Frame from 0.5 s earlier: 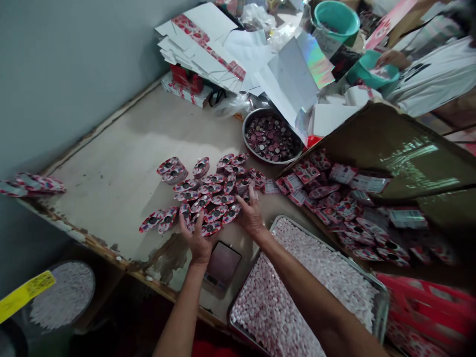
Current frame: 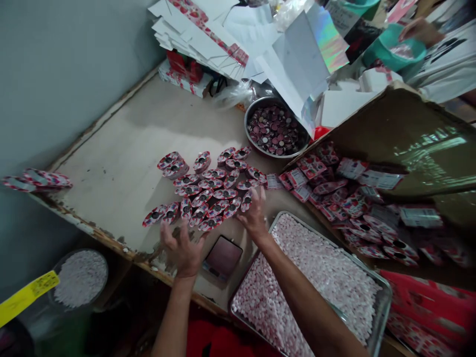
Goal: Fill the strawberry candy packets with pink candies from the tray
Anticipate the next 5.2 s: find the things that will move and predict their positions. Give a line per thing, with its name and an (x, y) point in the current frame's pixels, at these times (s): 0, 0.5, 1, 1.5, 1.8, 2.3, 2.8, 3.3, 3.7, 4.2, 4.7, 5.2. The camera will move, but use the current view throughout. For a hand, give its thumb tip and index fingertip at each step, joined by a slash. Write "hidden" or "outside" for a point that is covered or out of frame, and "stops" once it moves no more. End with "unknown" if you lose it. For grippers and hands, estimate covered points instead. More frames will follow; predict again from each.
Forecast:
narrow metal scoop: (338, 313) (338, 313) (338, 313) (338, 313) (338, 313) (338, 313) (338, 313) (338, 313) (338, 313) (338, 309) (348, 314) (419, 354)
bunch of strawberry candy packets: (210, 189) (207, 191) (206, 179) (201, 170) (201, 171) (201, 169) (192, 158) (193, 148) stops
strawberry candy packet: (274, 181) (274, 181) (274, 181) (274, 181) (274, 181) (274, 181) (274, 181) (274, 181) (268, 178) (269, 201) (304, 244) (326, 277)
left hand: (209, 232)/(186, 219) (209, 233)/(174, 213) (218, 211)/(180, 197) (215, 213)/(195, 199) (224, 202)/(222, 197) (217, 205)/(207, 193) (218, 185)/(208, 172) (238, 174)/(236, 169) (269, 191)/(264, 174) (278, 208)/(266, 194) (314, 256)/(314, 243) (326, 282)/(343, 283)
right hand: (239, 212)/(250, 191) (245, 212)/(257, 175) (230, 201)/(239, 169) (233, 202)/(244, 173) (238, 200)/(241, 186) (232, 190)/(248, 167) (219, 169)/(230, 147) (239, 175)/(244, 158) (381, 334)/(374, 323) (337, 308)/(330, 305) (332, 301)/(325, 298) (408, 348)/(391, 337)

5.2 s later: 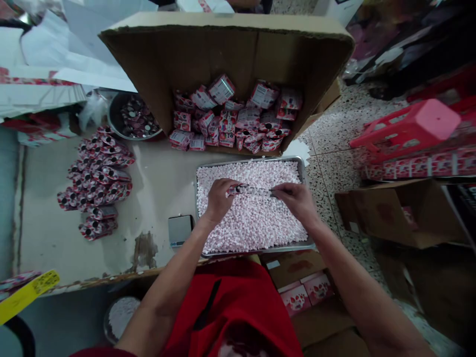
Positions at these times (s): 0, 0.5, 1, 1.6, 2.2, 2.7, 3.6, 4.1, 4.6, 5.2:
narrow metal scoop: (260, 191) (290, 199) (268, 196) (253, 199) (271, 191) (184, 184) (248, 232) (230, 246) (256, 186) (229, 185)
strawberry candy packet: (234, 189) (236, 191) (225, 195) (240, 199) (154, 194) (158, 192) stops
left hand: (230, 193)/(239, 185) (235, 197)/(235, 188) (222, 200)/(224, 192) (239, 204)/(242, 196) (161, 194)/(149, 192) (210, 195)/(209, 184) (227, 241)/(229, 228) (238, 235)/(243, 232) (216, 199)/(217, 191) (236, 195)/(240, 183)
right hand: (273, 192)/(271, 193) (301, 198)/(300, 199) (272, 197)/(270, 197) (268, 197)/(263, 197) (285, 204)/(287, 205) (198, 177)/(198, 180) (258, 235)/(253, 235) (248, 241)/(245, 243) (267, 188)/(260, 188) (245, 187)/(237, 182)

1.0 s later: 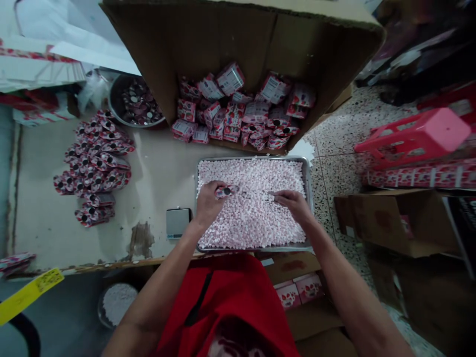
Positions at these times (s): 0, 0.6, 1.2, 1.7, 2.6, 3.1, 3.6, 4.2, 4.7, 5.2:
narrow metal scoop: (271, 195) (256, 198) (274, 191) (184, 177) (248, 230) (228, 242) (259, 184) (231, 182) (242, 188) (235, 184)
strawberry candy packet: (226, 191) (241, 196) (154, 185) stops
left hand: (223, 196)/(226, 188) (240, 201)/(243, 193) (161, 185)/(148, 182) (211, 190)/(211, 179) (225, 237)/(228, 225) (237, 232)/(242, 229) (217, 194)/(218, 186) (238, 192)/(242, 180) (176, 208)/(175, 207) (147, 182)/(152, 179)
right hand: (274, 197)/(272, 196) (272, 197)/(266, 196) (288, 205)/(290, 205) (199, 171)/(199, 173) (258, 234)/(252, 233) (247, 238)/(243, 240) (271, 187)/(263, 187) (248, 184)/(239, 178) (255, 200)/(257, 203) (195, 181)/(196, 179)

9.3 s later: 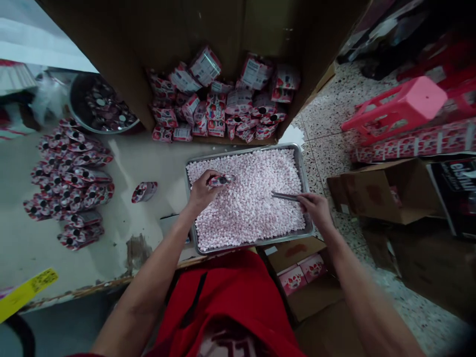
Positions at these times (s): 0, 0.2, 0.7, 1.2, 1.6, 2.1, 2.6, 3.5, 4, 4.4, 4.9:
narrow metal scoop: (286, 196) (274, 192) (263, 184) (247, 185) (290, 202) (273, 195) (250, 177) (270, 189) (265, 186) (269, 182) (266, 195)
strawberry candy packet: (219, 180) (219, 180) (229, 184) (214, 183) (165, 185) stops
strawberry candy packet: (162, 134) (162, 134) (162, 134) (162, 134) (162, 134) (160, 132) (214, 181) (225, 183) (232, 187) (197, 172) (153, 160)
left hand: (225, 187)/(221, 178) (227, 189)/(219, 177) (232, 191)/(232, 181) (216, 190)/(212, 180) (168, 189)/(159, 185) (164, 137)/(168, 131) (215, 184)/(214, 174) (223, 189)/(223, 178) (230, 192)/(235, 183) (197, 178)/(193, 169) (181, 148)/(180, 135)
right hand: (297, 196)/(296, 198) (276, 190)/(275, 194) (283, 182)/(281, 184) (269, 183)/(267, 183) (303, 205)/(304, 204) (271, 192)/(272, 194) (269, 174)/(269, 175) (277, 189)/(277, 191) (280, 185)/(278, 186) (292, 184)/(288, 183) (263, 189)/(265, 192)

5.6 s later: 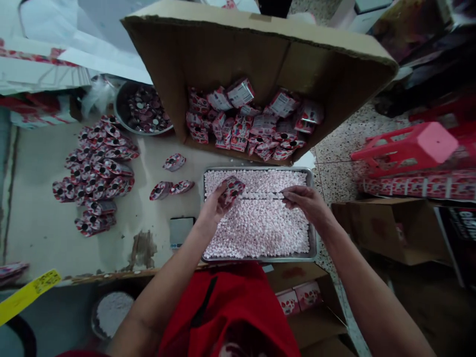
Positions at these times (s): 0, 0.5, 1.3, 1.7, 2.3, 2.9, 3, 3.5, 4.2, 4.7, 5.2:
narrow metal scoop: (264, 196) (248, 200) (276, 201) (270, 206) (264, 210) (267, 220) (268, 218) (284, 213) (263, 191) (288, 212) (273, 212)
strawberry candy packet: (231, 190) (229, 194) (227, 195) (243, 202) (234, 205) (164, 203) stops
strawberry candy packet: hidden hidden hidden hidden hidden hidden hidden (203, 142) (239, 191) (238, 198) (241, 204)
left hand: (227, 186)/(227, 187) (221, 201)/(218, 203) (232, 201)/(230, 191) (237, 209)/(245, 198) (232, 212)/(236, 200) (170, 201)/(164, 194) (176, 181)/(177, 174) (198, 148)/(203, 145) (237, 195)/(241, 188) (236, 201)/(237, 193) (238, 207)/(239, 200)
right hand: (284, 193)/(282, 193) (260, 201)/(256, 203) (280, 202)/(279, 204) (288, 206)/(286, 206) (290, 210)/(284, 209) (267, 210)/(267, 213) (265, 209)/(265, 212) (286, 210)/(283, 210) (279, 188)/(277, 191) (300, 213)/(300, 215) (295, 215)/(292, 214)

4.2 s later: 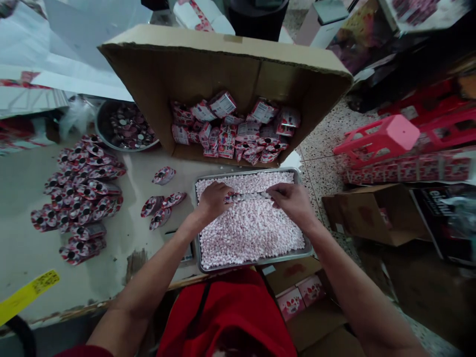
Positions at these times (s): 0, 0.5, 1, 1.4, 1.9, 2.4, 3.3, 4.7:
narrow metal scoop: (254, 195) (281, 212) (266, 214) (253, 213) (290, 222) (272, 216) (251, 197) (250, 207)
strawberry candy packet: (232, 197) (232, 204) (236, 210) (229, 210) (177, 217) (177, 215) (177, 210) (177, 210)
strawberry candy packet: hidden hidden hidden hidden hidden (205, 128) (228, 203) (228, 206)
left hand: (230, 202)/(233, 195) (230, 207)/(230, 200) (232, 214)/(233, 207) (234, 213)/(233, 206) (179, 218)/(171, 216) (210, 128)/(201, 133) (228, 207)/(230, 198) (227, 213)/(233, 204)
right hand: (269, 191)/(267, 194) (291, 212)/(292, 213) (287, 214)/(284, 214) (271, 211)/(264, 213) (303, 224)/(301, 226) (272, 213)/(269, 215) (268, 192)/(267, 194) (268, 203)/(265, 205)

